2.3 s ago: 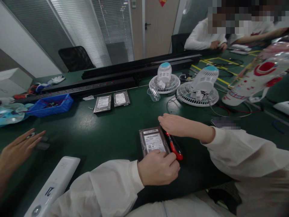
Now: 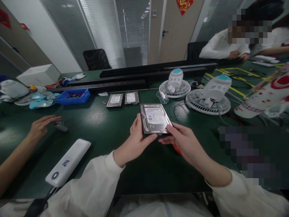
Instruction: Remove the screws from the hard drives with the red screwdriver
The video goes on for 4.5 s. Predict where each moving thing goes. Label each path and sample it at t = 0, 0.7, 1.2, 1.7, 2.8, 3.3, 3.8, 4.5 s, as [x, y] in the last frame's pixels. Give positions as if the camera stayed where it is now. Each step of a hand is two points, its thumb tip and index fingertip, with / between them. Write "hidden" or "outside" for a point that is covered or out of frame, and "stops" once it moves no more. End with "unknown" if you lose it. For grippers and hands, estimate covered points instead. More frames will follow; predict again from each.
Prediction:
hard drive with white label: [155, 119] [146, 95] [148, 96] stops
hard drive with white label: [131, 98] [131, 98] [132, 97] [133, 98] [138, 134] [157, 146] [158, 145] [158, 144]
red and black screwdriver: [177, 149] [177, 149] [177, 149] [177, 149] [177, 149] [177, 141] [177, 140] [228, 119]
left hand: [154, 134]/[143, 111] [136, 110]/[127, 100] [141, 105]/[127, 94] [140, 103]/[126, 94] [142, 146]/[130, 126] [163, 161]/[148, 140] [166, 160]/[150, 140] [154, 159]/[142, 137]
right hand: [164, 124]/[159, 122] [148, 89]/[148, 92] [149, 96]/[151, 98] [153, 93]/[155, 93] [177, 139]/[173, 136] [174, 151]/[177, 142] [176, 148]/[176, 141] [226, 125]/[241, 112]

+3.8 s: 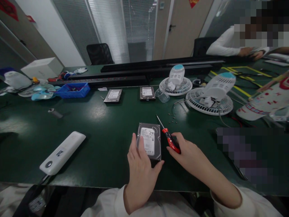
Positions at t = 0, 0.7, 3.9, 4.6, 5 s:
hard drive with white label: [149, 142] [150, 140] [148, 134] stops
red and black screwdriver: [169, 137] [221, 116] hidden [141, 104] [143, 104]
left hand: [158, 157]/[142, 136] [146, 155]/[136, 132] [146, 154]/[143, 133] stops
right hand: [169, 146]/[170, 139] [220, 124]/[238, 110] unknown

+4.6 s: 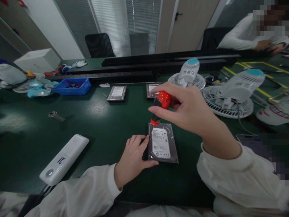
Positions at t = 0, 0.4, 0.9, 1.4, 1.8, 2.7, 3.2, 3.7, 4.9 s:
red and black screwdriver: [158, 110] [161, 110] [160, 113] [162, 113] [161, 111] [163, 112] [164, 113] stops
right hand: [151, 110]/[150, 95] [155, 107]/[148, 93] [156, 106]/[146, 88] [155, 107]/[151, 94] [153, 108]/[152, 95] [156, 108]/[148, 87] [160, 107]/[148, 88] [159, 109]/[149, 95] [159, 107]/[152, 92]

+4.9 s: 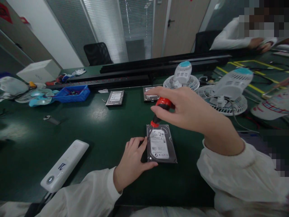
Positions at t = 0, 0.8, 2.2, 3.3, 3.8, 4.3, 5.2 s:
red and black screwdriver: [158, 113] [158, 113] [152, 113] [157, 114] [157, 114] [153, 116] [154, 113]
right hand: [152, 109]/[146, 95] [154, 106]/[146, 87] [144, 111]/[148, 105] [154, 108]/[143, 76] [152, 112]/[148, 92] [152, 118]/[148, 109] [148, 111]/[141, 98]

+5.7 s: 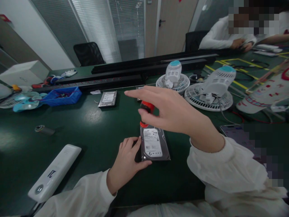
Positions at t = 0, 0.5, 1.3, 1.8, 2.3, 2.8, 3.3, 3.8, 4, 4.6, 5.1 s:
red and black screwdriver: [145, 113] [146, 113] [150, 113] [150, 112] [149, 113] [152, 115] [147, 115] [146, 113] [147, 112] [154, 106] [191, 131]
right hand: [140, 109]/[127, 95] [141, 110]/[132, 84] [144, 111]/[141, 101] [145, 110]/[143, 98] [143, 111]/[144, 102] [145, 112]/[147, 103] [143, 111]/[143, 107] [141, 111]/[127, 96] [140, 108]/[131, 93] [150, 100]/[149, 96] [186, 137]/[191, 133]

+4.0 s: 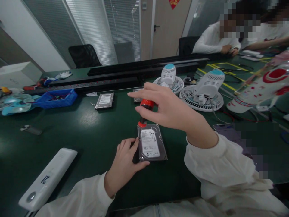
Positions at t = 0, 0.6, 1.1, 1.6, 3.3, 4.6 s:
red and black screwdriver: [144, 113] [150, 107] [186, 130] [179, 152] [172, 151] [172, 151]
left hand: [145, 160]/[141, 139] [146, 160]/[141, 139] [146, 159]/[141, 139] [138, 138]/[138, 139] [148, 155]/[149, 148] [147, 163]/[136, 155]
right hand: [137, 109]/[128, 95] [147, 101]/[146, 98] [181, 136]/[186, 132] [175, 158]/[177, 153] unknown

